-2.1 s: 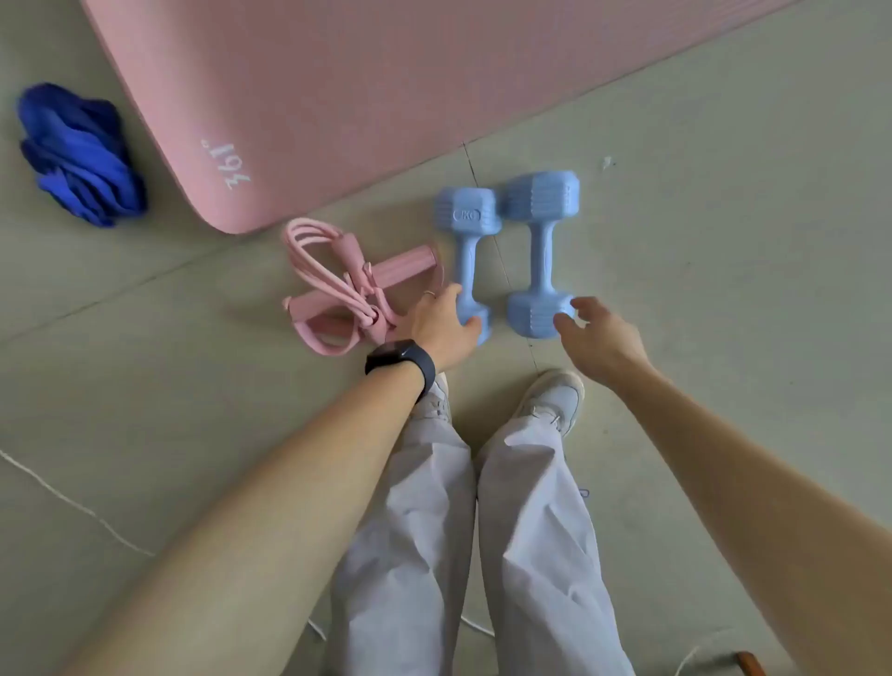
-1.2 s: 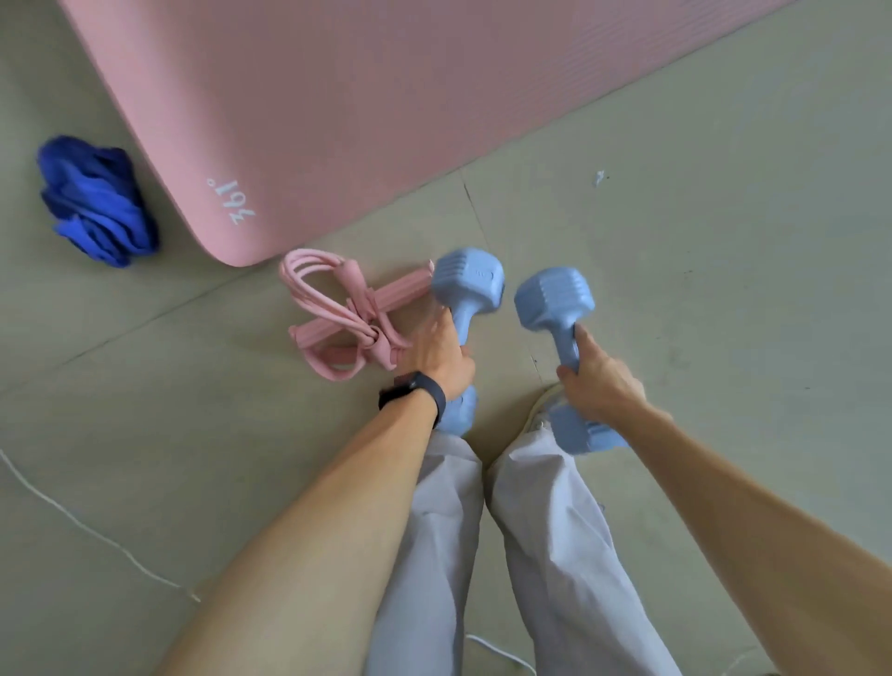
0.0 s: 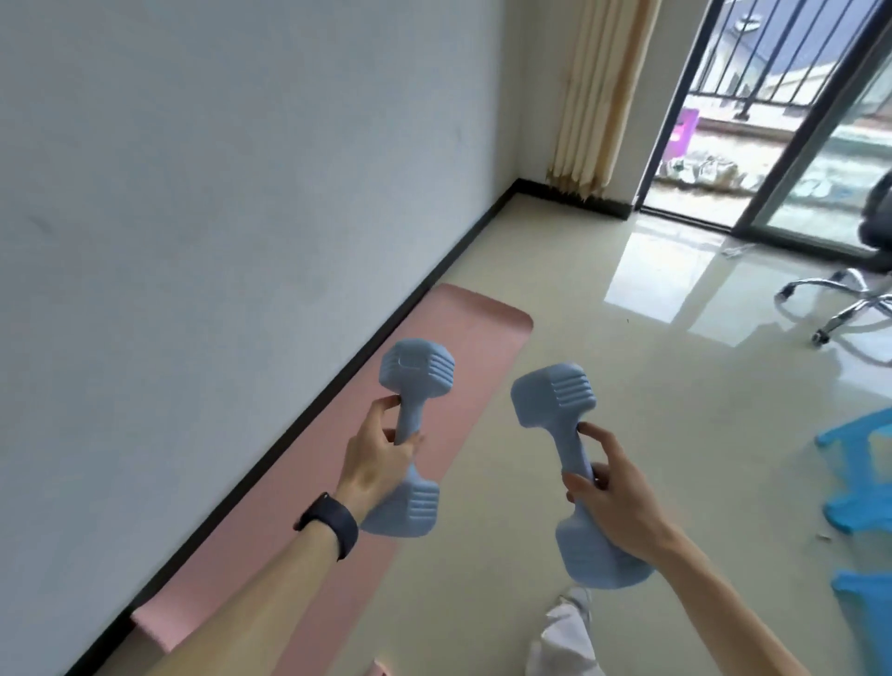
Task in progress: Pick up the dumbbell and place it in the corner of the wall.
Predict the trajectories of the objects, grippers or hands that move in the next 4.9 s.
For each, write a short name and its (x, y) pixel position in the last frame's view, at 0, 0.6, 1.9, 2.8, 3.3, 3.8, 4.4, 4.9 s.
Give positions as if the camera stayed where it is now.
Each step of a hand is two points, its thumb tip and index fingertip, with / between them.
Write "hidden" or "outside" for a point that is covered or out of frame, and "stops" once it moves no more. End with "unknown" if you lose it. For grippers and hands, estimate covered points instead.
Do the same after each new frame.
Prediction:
light blue dumbbell: (410, 432) (595, 189) (632, 77) (627, 105) (619, 147) (603, 190) (596, 214) (598, 211)
light blue dumbbell: (576, 470) (731, 193) (704, 80) (676, 118) (651, 157) (626, 197) (612, 220) (613, 215)
left hand: (423, 431)/(410, 399) (603, 190)/(607, 155) (636, 79)/(639, 68) (625, 113)/(624, 114) (618, 154)/(616, 158) (602, 197)/(600, 198) (597, 218)/(592, 217) (598, 215)/(594, 214)
right hand: (571, 477)/(572, 431) (719, 195)/(735, 167) (699, 82)/(704, 72) (673, 122)/(674, 127) (648, 160)/(651, 168) (621, 202)/(623, 205) (608, 221)/(612, 225) (611, 217)/(614, 220)

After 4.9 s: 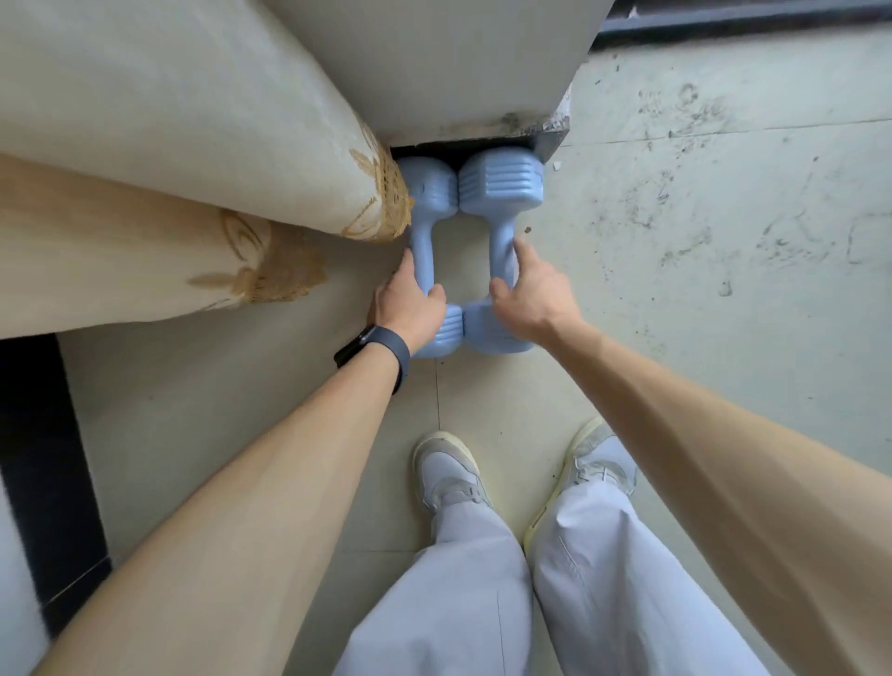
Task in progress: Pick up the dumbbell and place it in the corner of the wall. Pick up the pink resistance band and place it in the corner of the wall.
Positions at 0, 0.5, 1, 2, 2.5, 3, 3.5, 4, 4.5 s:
left hand: (436, 284)/(410, 246) outside/(440, 622) unknown

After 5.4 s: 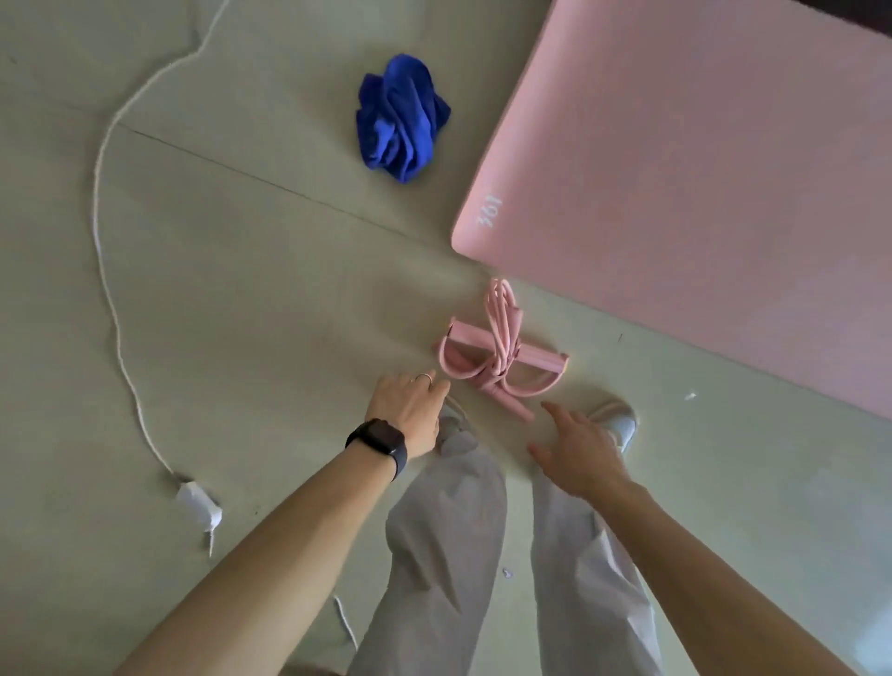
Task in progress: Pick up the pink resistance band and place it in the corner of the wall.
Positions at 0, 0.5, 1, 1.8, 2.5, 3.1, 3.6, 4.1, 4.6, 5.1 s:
pink resistance band: (500, 355) (500, 350) (508, 381) hidden hidden hidden hidden hidden hidden hidden
left hand: (431, 415)/(440, 381) (440, 389)/(456, 364) (506, 415)/(489, 409) unknown
right hand: (530, 442)/(545, 401) (503, 419)/(509, 386) (567, 411)/(616, 385) unknown

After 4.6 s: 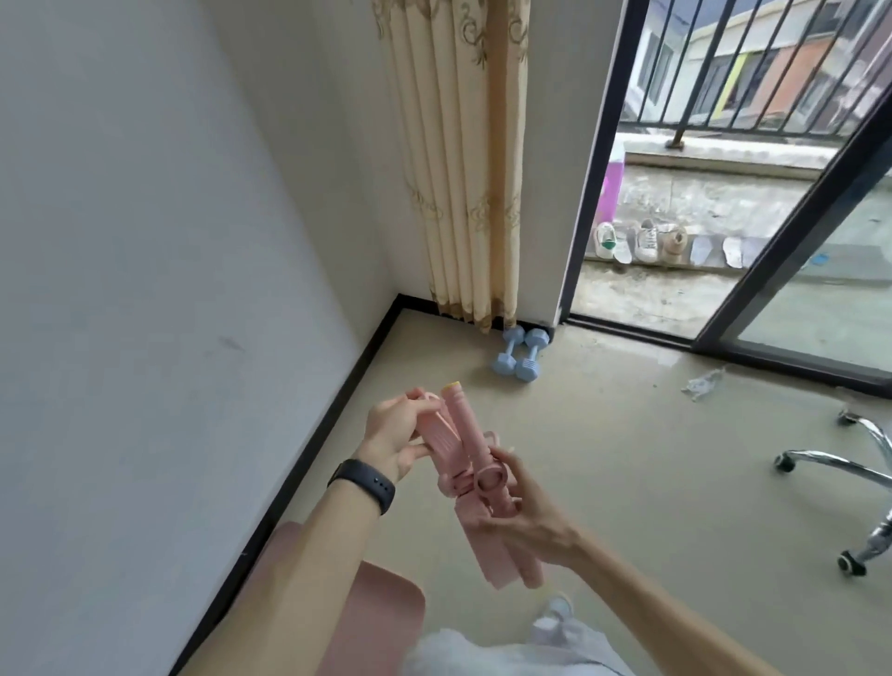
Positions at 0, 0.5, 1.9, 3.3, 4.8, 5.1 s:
pink resistance band: (477, 481) (462, 353) (445, 337) (469, 346) stops
left hand: (443, 406)/(432, 395) (417, 342)/(439, 306) (416, 337)/(425, 332) (439, 353)/(445, 351) (437, 328)/(441, 324) (426, 277)/(428, 272)
right hand: (471, 526)/(480, 454) (460, 351)/(446, 327) (463, 338)/(455, 333) (473, 359)/(475, 357) (466, 333)/(467, 327) (454, 268)/(454, 268)

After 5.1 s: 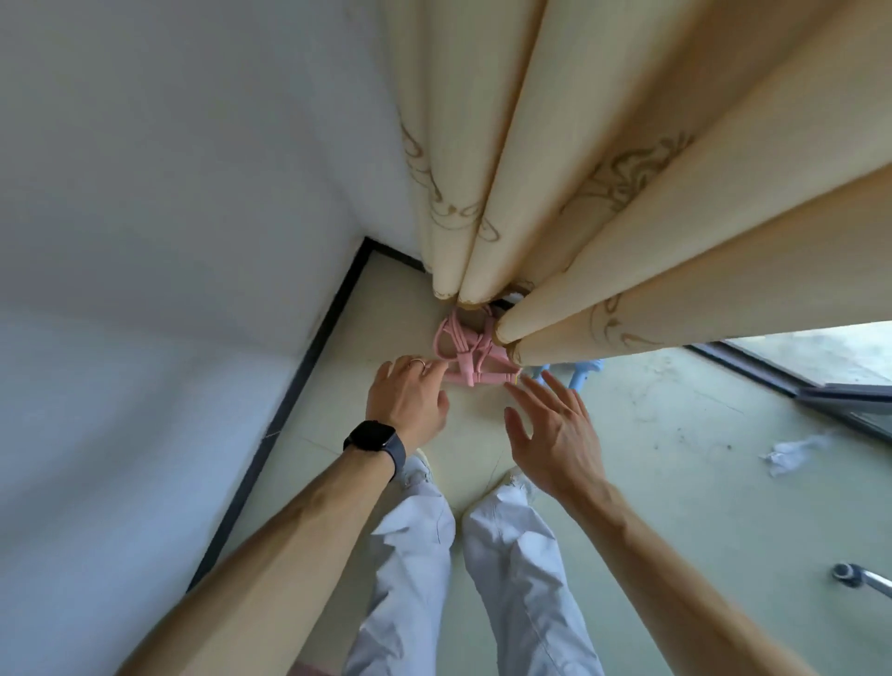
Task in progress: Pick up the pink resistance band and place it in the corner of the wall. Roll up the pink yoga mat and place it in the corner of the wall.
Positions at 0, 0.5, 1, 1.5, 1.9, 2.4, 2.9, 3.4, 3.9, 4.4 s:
left hand: (438, 393)/(442, 364) (285, 435)/(269, 350) outside unknown
right hand: (513, 412)/(510, 387) (510, 510)/(479, 401) unknown

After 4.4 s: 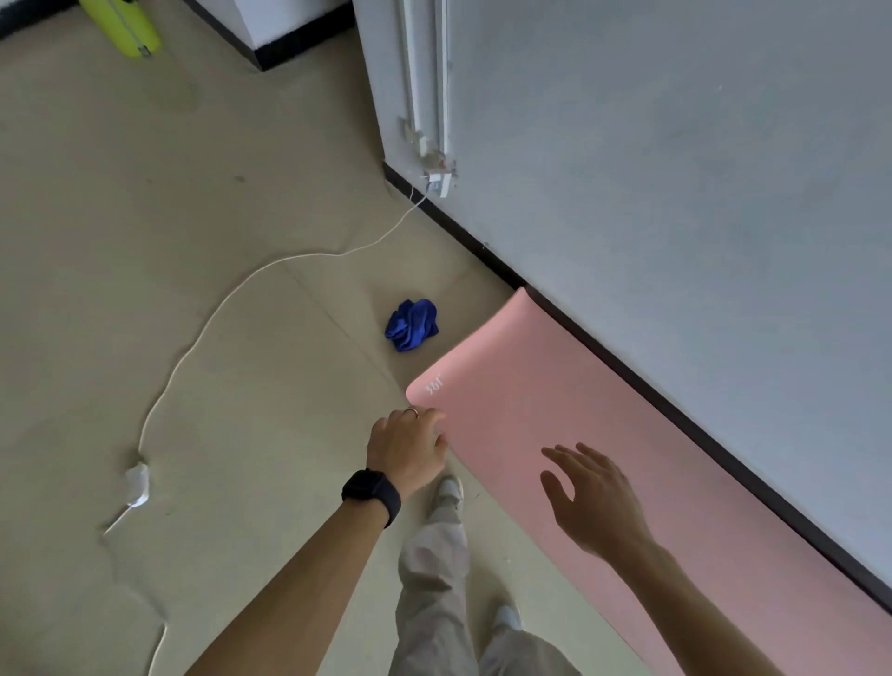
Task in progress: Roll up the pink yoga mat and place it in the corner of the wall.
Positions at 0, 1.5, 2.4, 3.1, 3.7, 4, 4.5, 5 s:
pink yoga mat: (655, 509) (523, 398) (503, 387) (519, 387) (532, 400) (536, 409) (546, 424) (552, 434)
left hand: (440, 436)/(442, 412) (477, 349)/(469, 344) (470, 357)/(469, 347) (480, 360)/(479, 352) (495, 371)/(488, 354) (501, 379)/(498, 362) (514, 394)/(513, 372) (528, 409)/(525, 377)
right hand: (542, 470)/(542, 443) (489, 359)/(495, 354) (475, 337)/(482, 341) (493, 352)/(502, 356) (508, 367)/(510, 361) (517, 383)/(508, 355) (534, 395)/(530, 375) (544, 408)/(541, 380)

